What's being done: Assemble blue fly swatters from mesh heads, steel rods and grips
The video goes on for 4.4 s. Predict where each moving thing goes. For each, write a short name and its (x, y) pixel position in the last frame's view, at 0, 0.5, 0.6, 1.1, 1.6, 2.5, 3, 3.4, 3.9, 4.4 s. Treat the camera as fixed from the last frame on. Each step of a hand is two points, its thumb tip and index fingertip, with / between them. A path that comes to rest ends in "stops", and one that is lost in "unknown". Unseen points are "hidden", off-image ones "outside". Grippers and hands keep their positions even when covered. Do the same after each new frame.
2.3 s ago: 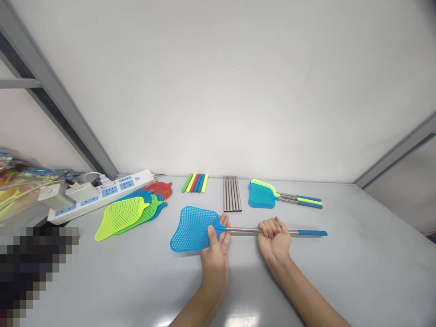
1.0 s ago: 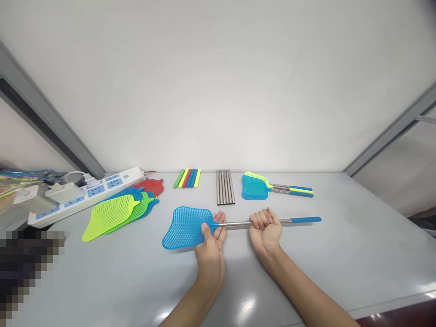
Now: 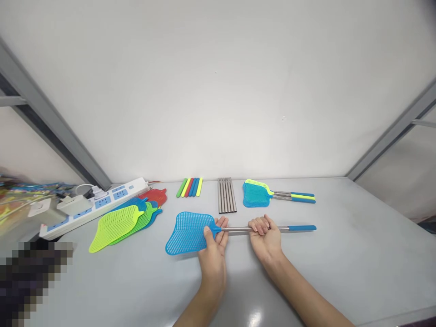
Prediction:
blue fly swatter with steel rod and blue grip: (240, 229) (230, 226) (226, 224) (224, 221) (219, 219) (223, 223) (222, 220) (225, 219) (220, 216) (218, 224)
left hand: (208, 227)/(217, 220) (216, 224)/(221, 220) (214, 223)/(219, 219) (203, 220)/(210, 218) (204, 217)/(202, 217) (191, 221)/(203, 215) (190, 223)/(203, 216) (193, 223)/(205, 215) (185, 223)/(198, 213) (187, 226)/(201, 220)
right hand: (265, 214)/(268, 227) (254, 210)/(257, 221) (252, 211)/(253, 216) (267, 208)/(267, 210) (279, 206)/(280, 208) (282, 211)/(284, 216) (300, 203)/(284, 203) (306, 198)/(288, 195) (304, 193)/(277, 191) (295, 205)/(284, 204)

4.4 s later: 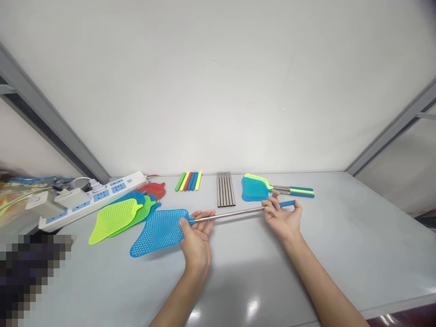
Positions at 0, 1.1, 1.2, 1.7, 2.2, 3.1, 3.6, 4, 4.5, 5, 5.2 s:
right hand: (294, 198)/(282, 198) (296, 206)/(285, 213) (298, 208)/(285, 213) (298, 204)/(286, 208) (298, 206)/(285, 209) (298, 207)/(285, 209) (297, 208)/(285, 210) (294, 209)/(285, 212) (292, 210)/(285, 213) (292, 210)/(283, 212) (292, 210)/(284, 209)

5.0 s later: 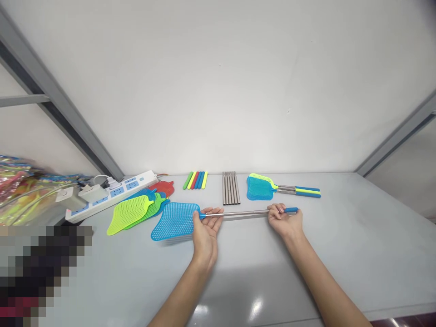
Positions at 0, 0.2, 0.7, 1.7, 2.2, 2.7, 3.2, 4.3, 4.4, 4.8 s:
blue fly swatter with steel rod and blue grip: (225, 214) (225, 214) (224, 214) (223, 211) (220, 210) (219, 210) (219, 211) (211, 220) stops
left hand: (199, 213)/(209, 211) (199, 212)/(209, 210) (199, 213)/(209, 209) (196, 211)/(208, 206) (195, 210)/(206, 205) (196, 210)/(206, 206) (197, 209)/(206, 206) (178, 222)/(195, 210) stops
right hand: (297, 209)/(288, 210) (297, 209)/(288, 208) (294, 206)/(292, 204) (296, 203)/(288, 197) (294, 203)/(286, 197) (293, 201)/(286, 199) (292, 201)/(286, 198) (286, 206)/(291, 217) stops

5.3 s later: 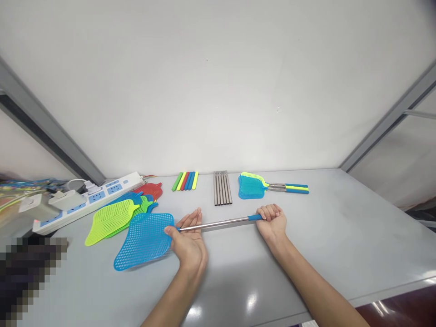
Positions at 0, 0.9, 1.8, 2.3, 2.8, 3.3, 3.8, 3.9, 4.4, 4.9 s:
blue fly swatter with steel rod and blue grip: (200, 226) (201, 227) (211, 218) (215, 217) (215, 217) (214, 216) (205, 228) (205, 233) (206, 233) (213, 242)
left hand: (166, 229)/(188, 218) (170, 228)/(192, 219) (189, 216)/(201, 211) (196, 215)/(205, 211) (196, 216)/(205, 212) (207, 212)/(209, 209) (228, 218)/(231, 214) (235, 222)/(238, 218) (229, 220)/(242, 223) (240, 226)/(256, 229)
right hand: (273, 206)/(277, 218) (270, 207)/(274, 219) (275, 202)/(279, 212) (278, 201)/(279, 209) (278, 203)/(278, 209) (277, 205)/(278, 209) (268, 204)/(269, 210) (266, 204)/(268, 210) (269, 203)/(270, 209) (273, 206)/(274, 216)

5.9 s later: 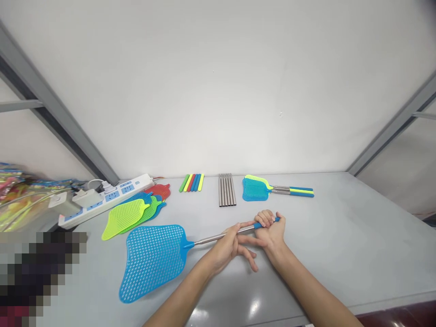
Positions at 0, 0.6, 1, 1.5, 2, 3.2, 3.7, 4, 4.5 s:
blue fly swatter with steel rod and blue grip: (215, 237) (215, 236) (220, 225) (220, 222) (219, 222) (221, 213) stops
left hand: (239, 223)/(257, 222) (237, 220)/(253, 221) (216, 212)/(234, 213) (197, 211)/(221, 208) (193, 214)/(219, 208) (203, 214)/(214, 214) (209, 212)/(212, 217) (208, 212)/(212, 218) (212, 213)/(213, 216)
right hand: (276, 211)/(274, 222) (273, 211)/(275, 219) (279, 209)/(281, 216) stops

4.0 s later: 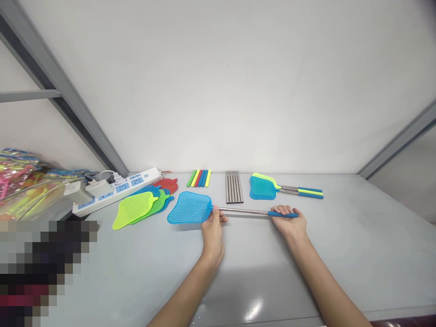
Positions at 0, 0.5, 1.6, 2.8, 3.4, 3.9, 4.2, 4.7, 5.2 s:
left hand: (218, 206)/(221, 213) (222, 208)/(223, 211) (223, 208)/(219, 205) (226, 209)/(222, 203) (226, 208)/(222, 203) (226, 209)/(221, 205) (226, 209)/(222, 205) (226, 208)/(223, 203) (229, 209)/(228, 207)

